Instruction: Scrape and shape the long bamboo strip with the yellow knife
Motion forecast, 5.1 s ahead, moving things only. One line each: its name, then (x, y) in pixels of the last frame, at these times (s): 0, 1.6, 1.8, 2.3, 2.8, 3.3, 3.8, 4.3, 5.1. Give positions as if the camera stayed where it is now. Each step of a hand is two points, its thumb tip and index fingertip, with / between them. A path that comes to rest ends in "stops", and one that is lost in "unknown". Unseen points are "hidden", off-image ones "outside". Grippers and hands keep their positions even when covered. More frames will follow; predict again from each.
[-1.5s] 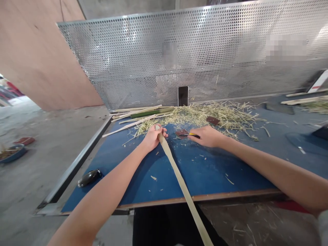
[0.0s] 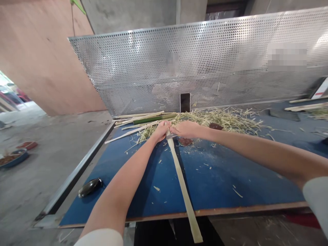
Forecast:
yellow utility knife: (174, 135) hidden (174, 135) (177, 148) (182, 159) (179, 142) (176, 139) (180, 155) (185, 172)

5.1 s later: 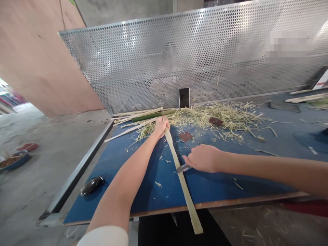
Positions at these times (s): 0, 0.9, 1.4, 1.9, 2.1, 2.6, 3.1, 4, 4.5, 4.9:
long pale bamboo strip: (178, 167) (178, 166) (178, 164) (178, 169) (180, 173) (183, 171) (184, 173) stops
yellow utility knife: (186, 167) (183, 161) (184, 153) (189, 127) (197, 129) stops
brown sandpaper piece: (186, 137) (186, 137) (186, 137) (186, 137) (186, 137) (183, 134) (179, 142) (177, 140) (177, 143) (178, 148)
left hand: (170, 122)/(166, 121) (171, 122)/(167, 119) (170, 118)/(167, 119) (170, 125)/(167, 125) (169, 122)/(168, 127) (174, 128)/(173, 123) (177, 130)/(175, 126) (177, 129)/(175, 126) stops
right hand: (194, 163)/(185, 160) (192, 155)/(181, 152) (193, 149)/(182, 146) (190, 128)/(186, 128) (183, 141)/(181, 135) (186, 134)/(181, 131) (183, 140)/(173, 135) (186, 145)/(171, 141) (186, 146)/(172, 142) (188, 147)/(173, 148)

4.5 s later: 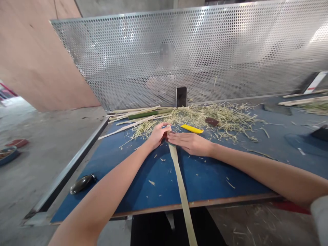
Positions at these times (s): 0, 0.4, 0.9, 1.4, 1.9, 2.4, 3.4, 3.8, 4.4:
long pale bamboo strip: (178, 174) (178, 173) (177, 175) (175, 174) (175, 175) (173, 175) (172, 175) (172, 175) (179, 171)
brown sandpaper piece: (172, 142) (173, 147) (172, 155) (172, 152) (171, 143) (169, 159) (169, 153) (168, 160) (173, 135)
left hand: (172, 128)/(171, 126) (171, 127)/(170, 125) (171, 126)/(171, 126) (172, 126)/(171, 126) (172, 126)/(171, 126) (173, 125)/(171, 127) (173, 125)/(171, 127) (173, 125)/(171, 126) (171, 126)/(169, 118)
right hand: (181, 145)/(167, 141) (183, 147)/(168, 147) (183, 155)/(168, 155) (183, 151)/(168, 153) (183, 146)/(167, 145) (181, 156)/(165, 160) (181, 152)/(164, 154) (180, 157)/(163, 162) (183, 139)/(170, 135)

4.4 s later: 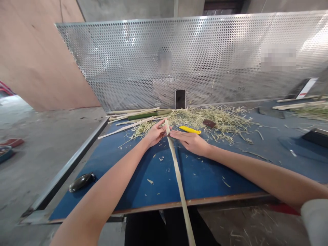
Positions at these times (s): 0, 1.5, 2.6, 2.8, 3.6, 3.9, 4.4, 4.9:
long pale bamboo strip: (177, 171) (179, 172) (176, 166) (175, 165) (179, 154) (177, 150) (163, 147) (162, 146)
yellow utility knife: (190, 130) (190, 130) (191, 122) (187, 129) (185, 131) (190, 125) (187, 131) (186, 133)
brown sandpaper piece: (172, 135) (171, 140) (180, 137) stops
left hand: (169, 127)/(168, 119) (171, 127)/(170, 128) (167, 122)/(163, 129) (166, 124)/(166, 126) (178, 126)/(181, 132) (182, 134)/(181, 134) (174, 133)/(173, 130) (173, 130)/(173, 132)
right hand: (181, 140)/(169, 135) (181, 142)/(169, 138) (189, 125)/(189, 123) (184, 132)/(185, 128) (176, 134)/(180, 139) (184, 124)/(190, 131) (181, 131)/(188, 136) (180, 134)/(186, 137)

